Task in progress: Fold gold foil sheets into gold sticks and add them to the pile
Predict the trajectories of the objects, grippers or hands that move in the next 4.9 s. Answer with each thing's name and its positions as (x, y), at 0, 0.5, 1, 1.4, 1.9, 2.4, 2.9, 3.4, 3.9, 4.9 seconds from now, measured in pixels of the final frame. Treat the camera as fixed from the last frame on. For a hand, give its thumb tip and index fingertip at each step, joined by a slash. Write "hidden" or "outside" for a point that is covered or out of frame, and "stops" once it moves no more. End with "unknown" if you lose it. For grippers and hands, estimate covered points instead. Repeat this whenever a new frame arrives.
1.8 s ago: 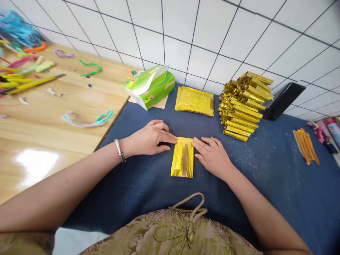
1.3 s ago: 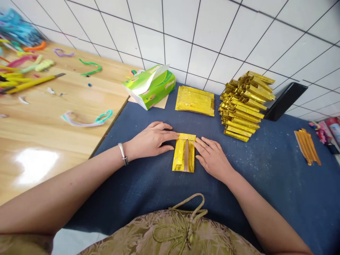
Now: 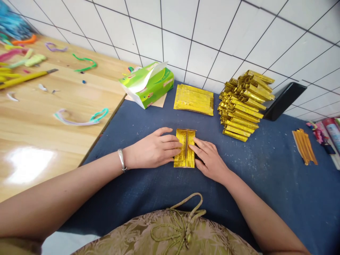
folded gold foil sheet: (185, 148) (184, 147) (184, 145) (185, 144) (184, 143) (185, 143) (185, 144) (184, 142) (184, 142) (178, 147)
right hand: (197, 159)/(189, 146) (196, 161)/(188, 158) (192, 162)/(190, 158) (193, 158)/(192, 159) (193, 157)/(194, 159) (193, 157)/(194, 159) (193, 157)/(195, 157) (193, 156)/(196, 156) (194, 155)/(196, 156) (191, 160)/(188, 156)

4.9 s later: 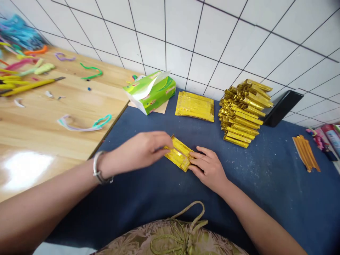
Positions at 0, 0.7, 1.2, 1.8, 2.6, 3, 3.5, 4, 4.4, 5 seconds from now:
folded gold foil sheet: (178, 154) (179, 154) (187, 152) (187, 152) (188, 153) stops
left hand: (169, 154)/(172, 154) (167, 149)/(178, 149) (176, 156)/(182, 150) (177, 157)/(182, 151) (176, 159)/(182, 152) stops
right hand: (192, 167)/(189, 163) (190, 169)/(186, 159) (201, 162)/(198, 148) (197, 166)/(194, 152) (197, 177)/(191, 160) (199, 176)/(195, 154) (199, 173)/(194, 155) (200, 173)/(193, 159) (201, 175)/(194, 157) (199, 173)/(195, 154)

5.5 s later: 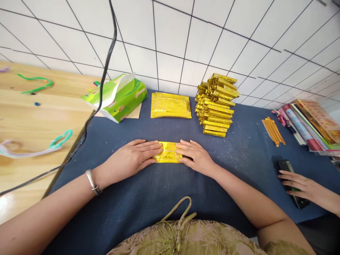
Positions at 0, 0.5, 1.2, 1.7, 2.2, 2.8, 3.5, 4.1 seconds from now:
left hand: (156, 162)/(165, 151) (155, 162)/(165, 152) (155, 161)/(164, 150) (152, 162)/(163, 152) (154, 162)/(164, 153) (154, 164)/(161, 159) stops
right hand: (181, 160)/(175, 152) (182, 160)/(174, 148) (182, 160)/(178, 142) (182, 161)/(175, 149) (183, 163)/(176, 156) (182, 168)/(177, 158) (185, 165)/(179, 158) (186, 164)/(182, 160)

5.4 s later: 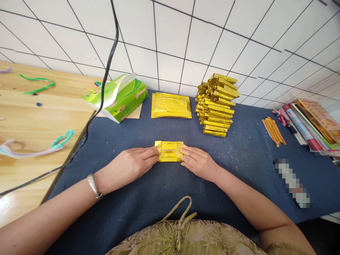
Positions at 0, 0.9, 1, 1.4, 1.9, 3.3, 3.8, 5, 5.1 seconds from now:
left hand: (154, 164)/(159, 160) (155, 161)/(156, 158) (155, 161)/(156, 158) (154, 161)/(156, 158) (155, 159)/(157, 156) (157, 156)/(156, 156) (156, 155)/(157, 155) (154, 159)/(158, 157) (154, 158)/(158, 157)
right hand: (184, 164)/(181, 159) (185, 161)/(182, 159) (185, 162)/(182, 159) (184, 164)/(182, 162) (183, 158)/(182, 160) (184, 157)/(186, 157) (183, 156)/(185, 155) (183, 158)/(182, 155) (183, 159)/(182, 155)

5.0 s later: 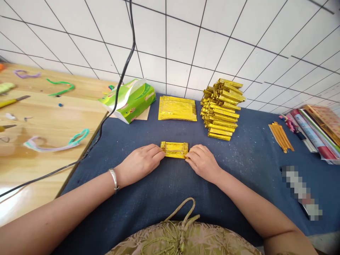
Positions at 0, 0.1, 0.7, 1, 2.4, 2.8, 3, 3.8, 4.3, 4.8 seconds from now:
folded gold foil sheet: (174, 150) (175, 150) (175, 152) (175, 152) (175, 151) (175, 152) (175, 153) (174, 153) (176, 153) (173, 160)
left hand: (160, 159)/(163, 158) (160, 158)/(163, 157) (161, 160)/(165, 159) (159, 160)/(163, 160) (163, 156)/(162, 156) (163, 154)/(162, 156) (163, 154)/(161, 156) (161, 155)/(163, 156) (161, 156)/(166, 154) (170, 167)/(174, 152)
right hand: (188, 160)/(186, 157) (188, 160)/(187, 157) (189, 160)/(186, 160) (189, 160)/(187, 160) (189, 157)/(188, 159) (190, 155)/(189, 159) (190, 155)/(190, 159) (190, 154)/(190, 155) (188, 164)/(186, 165) (174, 189)/(168, 183)

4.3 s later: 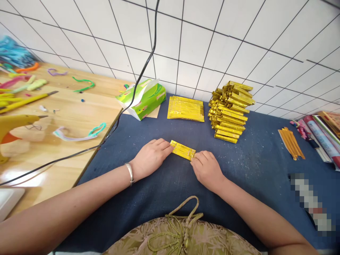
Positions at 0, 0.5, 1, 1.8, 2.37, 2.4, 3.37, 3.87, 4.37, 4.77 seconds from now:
folded gold foil sheet: (183, 151) (180, 158) (180, 162) (178, 159) (179, 154) stops
left hand: (169, 153)/(173, 152) (177, 164)/(181, 150) (175, 164)/(184, 162) (164, 164)/(171, 164) (167, 161)/(170, 159) (166, 161)/(171, 159) (165, 160)/(169, 159) (164, 159)/(168, 156) unknown
right hand: (194, 163)/(192, 164) (180, 185)/(175, 179) (190, 163)/(183, 151) (192, 163)/(188, 155) (192, 163)/(188, 153) (191, 163)/(188, 153) stops

